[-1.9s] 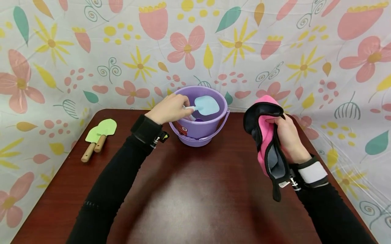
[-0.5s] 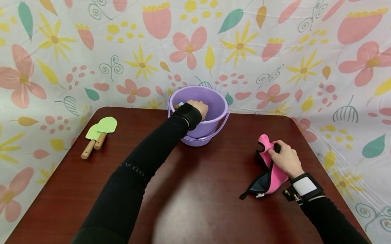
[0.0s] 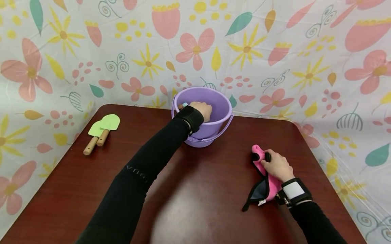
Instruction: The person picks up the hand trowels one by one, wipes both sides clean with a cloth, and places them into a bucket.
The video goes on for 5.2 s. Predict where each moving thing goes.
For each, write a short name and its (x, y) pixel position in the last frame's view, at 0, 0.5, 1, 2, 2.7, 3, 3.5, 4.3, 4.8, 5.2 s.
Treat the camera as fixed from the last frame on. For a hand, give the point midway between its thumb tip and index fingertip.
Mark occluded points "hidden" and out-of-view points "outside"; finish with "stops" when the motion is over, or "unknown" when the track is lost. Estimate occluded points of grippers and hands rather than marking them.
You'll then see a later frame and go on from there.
light blue hand trowel: (185, 105) (196, 114) stops
pink and grey cloth: (265, 178) (264, 178) (272, 177) (286, 168) (279, 153) (269, 149) (246, 148) (212, 143) (208, 143) (208, 145)
green trowel with wooden handle: (107, 128) (107, 128) (107, 128) (108, 126) (115, 124) (131, 126) (151, 129) (193, 127) (200, 128) (204, 130)
left hand: (214, 117) (203, 93) (145, 114) (113, 133) (115, 131) (130, 131) (150, 135) (193, 134) (203, 133) (203, 136)
right hand: (268, 156) (269, 156) (278, 157) (295, 146) (292, 130) (281, 125) (259, 119) (224, 118) (216, 123) (215, 124)

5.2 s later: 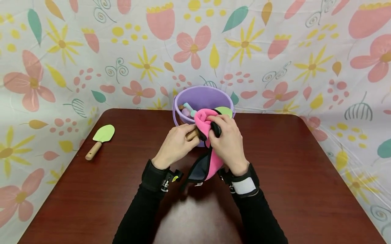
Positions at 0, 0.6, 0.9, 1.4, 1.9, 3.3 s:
pink and grey cloth: (209, 144) (223, 140) (219, 141) (211, 144) (212, 148) (228, 138)
green trowel with wooden handle: (200, 129) (206, 127) (203, 125) (206, 124) (209, 119) (206, 120)
left hand: (204, 136) (206, 134) (204, 132) (207, 130) stops
right hand: (215, 123) (235, 116) (230, 119) (218, 124) (219, 126) (241, 116)

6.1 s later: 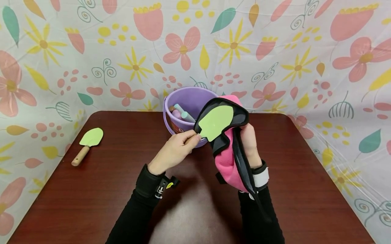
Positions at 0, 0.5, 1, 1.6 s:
pink and grey cloth: hidden (241, 136) (253, 134) hidden

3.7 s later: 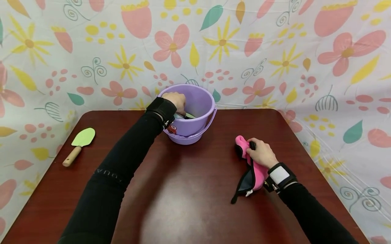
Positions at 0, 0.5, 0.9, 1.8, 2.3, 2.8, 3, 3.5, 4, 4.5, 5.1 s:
pink and grey cloth: (252, 168) (253, 166) (256, 166) (261, 160) (263, 149) (259, 141) (256, 137) (237, 132) (204, 137) (198, 137) (184, 138)
green trowel with wooden handle: (187, 115) (176, 112) stops
green trowel with wooden handle: (80, 145) (80, 145) (80, 145) (79, 142) (79, 143) (81, 142) (86, 139) (108, 135) (150, 127) (177, 123) (186, 116)
left hand: (188, 113) (182, 95) (149, 106) (87, 146) (83, 148) (87, 149) (91, 147) (108, 141) (150, 133) (182, 129) (184, 128)
right hand: (253, 145) (255, 144) (259, 143) (268, 137) (272, 127) (270, 115) (267, 111) (250, 104) (218, 109) (209, 112) (191, 121)

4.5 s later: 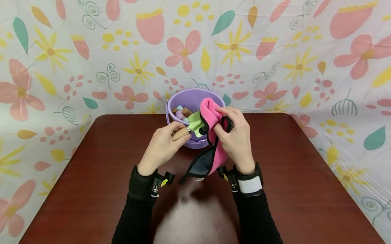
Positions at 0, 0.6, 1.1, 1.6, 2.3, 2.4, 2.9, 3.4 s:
pink and grey cloth: (211, 141) (197, 142) (206, 142) (216, 140) (212, 141) (212, 140) (214, 140) (234, 134)
green trowel with wooden handle: (191, 127) (201, 120) (202, 129) (202, 132) (198, 124) (199, 125) (203, 126) (212, 129)
left hand: (194, 133) (197, 132) (204, 134) (204, 137) (202, 131) (203, 132) (206, 134) (211, 136)
right hand: (222, 117) (204, 126) (216, 120) (229, 116) (221, 120) (221, 120) (222, 119) (250, 112)

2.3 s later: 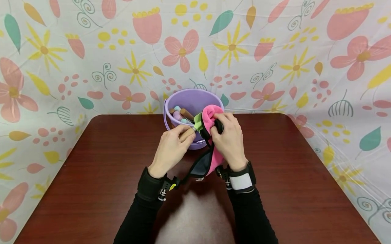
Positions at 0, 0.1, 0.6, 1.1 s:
pink and grey cloth: (210, 142) (211, 141) (212, 141) (232, 135)
green trowel with wooden handle: (197, 126) (197, 126) (200, 128) (210, 131)
left hand: (200, 132) (201, 133) (205, 135) (209, 138)
right hand: (219, 121) (219, 121) (220, 120) (249, 113)

